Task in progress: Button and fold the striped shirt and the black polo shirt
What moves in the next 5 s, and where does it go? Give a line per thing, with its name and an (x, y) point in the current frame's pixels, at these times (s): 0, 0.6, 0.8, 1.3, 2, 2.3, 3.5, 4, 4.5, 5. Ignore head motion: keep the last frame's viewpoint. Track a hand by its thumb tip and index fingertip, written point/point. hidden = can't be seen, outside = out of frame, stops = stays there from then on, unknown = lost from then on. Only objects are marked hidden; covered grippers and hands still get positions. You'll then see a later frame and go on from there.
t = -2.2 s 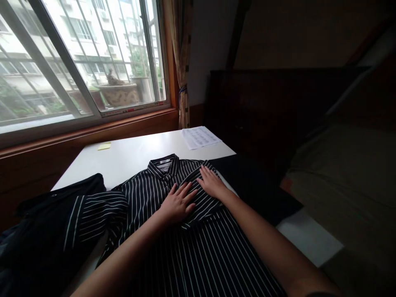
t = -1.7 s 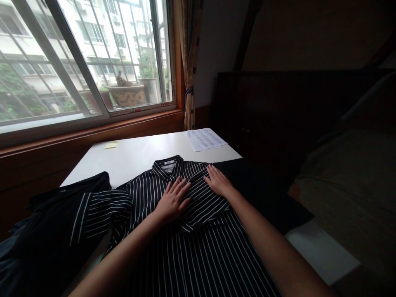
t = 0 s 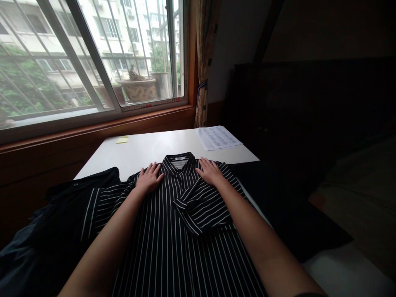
left hand: (164, 174)/(161, 165) (177, 185)/(183, 181) (179, 185)/(183, 177) (177, 184)/(181, 180) (187, 188)/(191, 176) (188, 185)/(191, 175) (190, 216)/(193, 201) (182, 213)/(189, 204) (183, 209)/(187, 206) (182, 203)/(182, 204)

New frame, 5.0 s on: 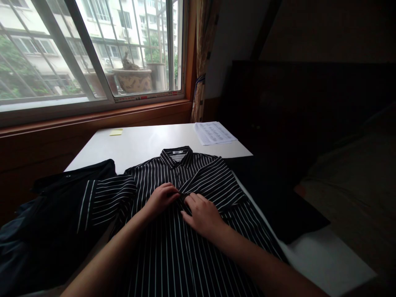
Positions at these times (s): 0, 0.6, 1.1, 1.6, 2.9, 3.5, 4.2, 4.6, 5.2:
left hand: (181, 194)/(180, 195) (180, 195)/(180, 196) (179, 198)/(180, 198) (183, 196)/(183, 197) stops
right hand: (183, 213)/(186, 208) (186, 210)/(186, 207) (188, 206)/(188, 207) (190, 201)/(188, 202) (190, 198)/(186, 194) (190, 197)/(185, 196) (190, 199)/(186, 200) stops

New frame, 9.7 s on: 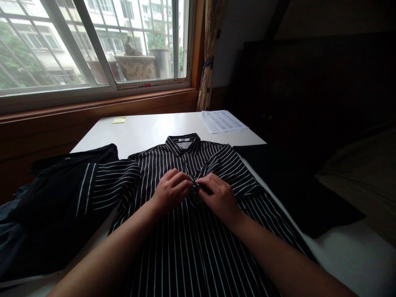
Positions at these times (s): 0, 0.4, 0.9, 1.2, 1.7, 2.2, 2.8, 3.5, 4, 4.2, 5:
black shirt with white stripes: (187, 216) (187, 216) (187, 215) (187, 215) (187, 215) (191, 216) (193, 213) (193, 205) (192, 200) (191, 201) (194, 204)
left hand: (191, 185)/(192, 187) (188, 181)/(192, 182) (189, 181)/(190, 175) (183, 180)/(188, 170) (181, 180)/(187, 173) (190, 184)/(194, 173) (190, 189)/(192, 172) (204, 153)/(202, 145) (197, 148)/(194, 140) (197, 147)/(195, 140) (209, 194)/(214, 178)
right hand: (200, 186)/(196, 184) (198, 188)/(196, 183) (199, 189)/(198, 185) (199, 188)/(197, 175) (198, 191)/(199, 172) (232, 178)/(231, 165) (214, 160)/(218, 151) (222, 159)/(225, 150) (207, 172)/(208, 159) (215, 169)/(215, 157) (209, 151)/(208, 143)

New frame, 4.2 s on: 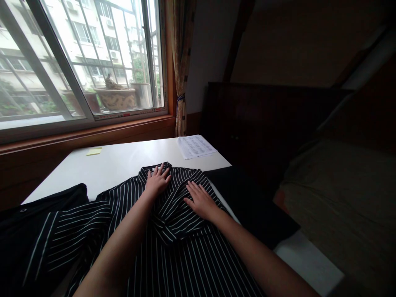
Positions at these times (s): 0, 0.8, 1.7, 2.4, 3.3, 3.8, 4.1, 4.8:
left hand: (170, 176)/(169, 168) (178, 226)/(183, 209) (141, 193)/(135, 185) (141, 180)/(137, 173) unknown
right hand: (184, 198)/(186, 185) (180, 180)/(181, 171) unknown

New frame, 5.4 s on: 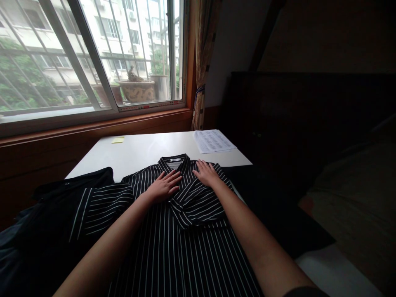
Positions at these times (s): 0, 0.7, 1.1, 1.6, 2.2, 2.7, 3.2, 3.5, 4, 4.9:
black shirt with white stripes: (178, 227) (182, 230) (183, 231) (183, 233) (182, 235) (181, 234) (180, 234) (180, 236) (179, 240) (177, 243)
left hand: (179, 188)/(184, 178) (179, 189)/(183, 177) (180, 189)/(186, 180) (191, 218)/(198, 204) (191, 218)/(198, 204) unknown

